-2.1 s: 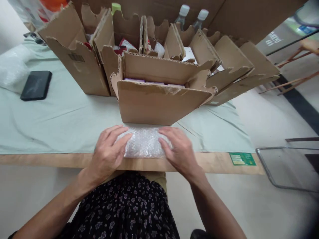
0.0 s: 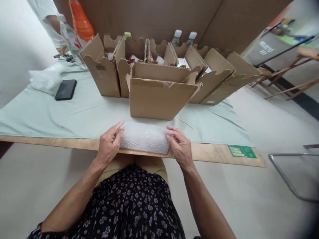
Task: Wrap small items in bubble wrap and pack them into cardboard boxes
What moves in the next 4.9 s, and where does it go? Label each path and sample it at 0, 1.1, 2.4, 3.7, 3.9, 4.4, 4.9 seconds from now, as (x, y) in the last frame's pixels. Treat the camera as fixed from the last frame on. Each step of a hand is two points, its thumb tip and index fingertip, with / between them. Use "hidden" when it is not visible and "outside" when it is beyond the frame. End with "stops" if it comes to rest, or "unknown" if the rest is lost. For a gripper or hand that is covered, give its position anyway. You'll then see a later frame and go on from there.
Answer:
large bubble wrap sheet: (145, 138) (160, 128) (145, 137) (177, 38) (165, 76) (163, 80) (166, 74)
left hand: (122, 130)/(124, 123) (118, 128)/(124, 127) (138, 148)/(141, 135) (136, 53)/(140, 38) (139, 73)/(144, 67) (143, 66)/(143, 62) (151, 58)/(143, 66)
right hand: (166, 134)/(163, 133) (196, 143)/(191, 132) (148, 150)/(147, 136) (221, 36)/(217, 25) (186, 71)/(181, 69) (185, 74)/(184, 73) (199, 65)/(192, 74)

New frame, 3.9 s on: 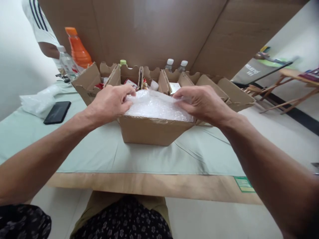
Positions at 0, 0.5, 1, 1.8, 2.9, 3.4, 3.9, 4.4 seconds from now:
large bubble wrap sheet: (156, 106) (154, 110) (155, 109) (122, 137) (27, 128) (44, 109) (72, 76) (72, 76)
cardboard box of purple-white packs: (155, 125) (155, 125) (155, 125) (121, 140) (32, 138) (51, 113) (72, 87) (75, 91)
left hand: (129, 103)/(134, 98) (133, 97)/(133, 92) (138, 95)/(132, 99) (102, 163)/(87, 147) (63, 168)/(13, 165) (71, 143)/(34, 134) (87, 118)/(81, 107) (64, 116)/(51, 110)
right hand: (177, 101)/(173, 100) (177, 104)/(175, 103) (189, 100)/(184, 107) (152, 161)/(156, 139) (65, 105)/(78, 95) (80, 127)/(83, 120) (90, 128)/(85, 121) (91, 128)/(87, 122)

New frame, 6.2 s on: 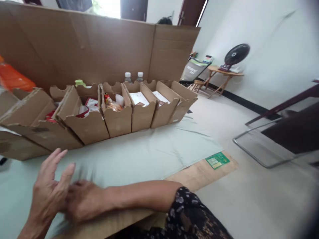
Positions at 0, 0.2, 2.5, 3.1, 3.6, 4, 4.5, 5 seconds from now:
cardboard box of red snack packets: (183, 100) (183, 100) (174, 128) (198, 117) (198, 117) (193, 123) (184, 121) (184, 121)
bubble wrap strip: hidden hidden (175, 135) (162, 127) (149, 161) (166, 134) (149, 165) (130, 166)
left hand: (73, 165)/(70, 146) (99, 160)/(98, 151) (106, 168)/(109, 154) (117, 171)/(101, 150) (151, 167)/(148, 161) (172, 141)/(168, 138) (154, 173)/(146, 154) (118, 173)/(119, 175)
right hand: (61, 213)/(62, 210) (128, 198)/(128, 198) (181, 128)/(181, 131) (177, 142)/(177, 148) (205, 132)/(207, 122) (199, 130)/(199, 125) (158, 165)/(155, 159) (144, 175)/(149, 178)

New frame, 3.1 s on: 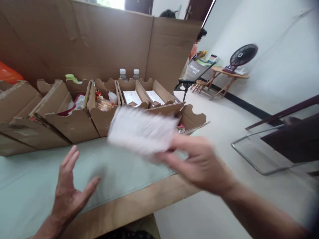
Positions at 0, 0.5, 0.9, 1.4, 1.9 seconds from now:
bubble wrap strip: (142, 131) (132, 165) (155, 136) (132, 169) (112, 169)
left hand: (98, 173)/(80, 150) (132, 172)/(133, 164) (160, 145)/(158, 141) (136, 179)/(133, 156) (99, 175)/(100, 177)
right hand: (156, 149)/(156, 157) (197, 136)/(201, 126) (192, 133)/(193, 128) (142, 169)/(140, 163) (125, 180)/(129, 183)

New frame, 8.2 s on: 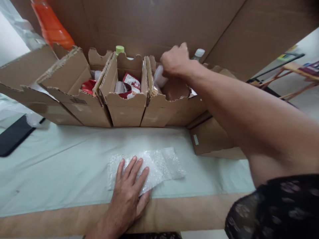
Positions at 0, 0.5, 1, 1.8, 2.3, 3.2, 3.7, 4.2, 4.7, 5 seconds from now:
large bubble wrap sheet: (42, 90) (42, 90) (42, 90) (42, 90) (42, 90) (42, 90) (56, 58) (42, 178) (122, 168) (127, 162)
bubble wrap strip: (146, 168) (151, 177) (158, 167) (160, 169) (155, 166) (165, 163) (170, 162) (169, 169) (166, 173) hidden
small bubble wrap piece: (159, 76) (145, 173) (144, 167) (144, 173) (141, 173) hidden hidden hidden hidden hidden
small bubble wrap piece: (120, 87) (120, 87) (118, 83) (137, 147) (136, 146) (133, 145) (130, 147) (132, 149) (144, 150) hidden
small bubble wrap piece: (97, 75) (97, 75) (97, 75) (97, 75) (93, 63) (130, 168) (135, 170) (129, 168) (146, 164) hidden
left hand: (147, 185)/(150, 169) (145, 187)/(147, 167) (149, 187)/(147, 165) (146, 183)/(137, 161) (144, 182)/(134, 158) (94, 171)/(97, 149) (69, 54)/(62, 47) (57, 179)/(58, 173) (131, 181)/(125, 141) (135, 177)/(126, 141)
right hand: (166, 68)/(171, 64) (145, 170)/(150, 159) (117, 82)/(118, 78) (100, 52)/(102, 60) (78, 46)/(83, 50) (133, 193)/(130, 154) (138, 184)/(132, 154) (131, 189)/(128, 152) (168, 188)/(170, 152) (148, 178)/(137, 155)

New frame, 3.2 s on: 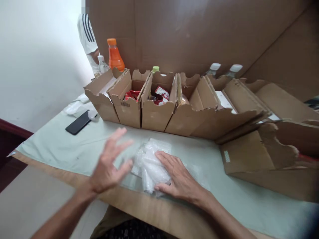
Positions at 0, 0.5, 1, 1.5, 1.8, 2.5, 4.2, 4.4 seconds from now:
large bubble wrap sheet: (108, 87) (115, 79) (103, 150) (147, 164) (151, 159) (68, 113) (102, 133) (102, 133)
bubble wrap strip: (187, 169) (192, 171) (190, 177) (186, 182) hidden hidden hidden hidden
small bubble wrap piece: (157, 147) (153, 149) (156, 150) (167, 152) hidden hidden hidden hidden
small bubble wrap piece: (151, 169) (155, 172) (149, 169) (166, 169) hidden hidden hidden hidden
left hand: (130, 155)/(135, 139) (123, 76)/(119, 72) (110, 152)/(108, 151) (154, 175)/(151, 142) (157, 172)/(152, 142) (73, 115)/(70, 103) (99, 147)/(89, 127) (129, 176)/(137, 161)
right hand: (153, 188)/(153, 154) (157, 185)/(156, 154) (151, 185)/(152, 152) (188, 198)/(193, 161) (168, 180)/(161, 155) (93, 133)/(87, 119) (123, 182)/(124, 168) (137, 198)/(138, 188)

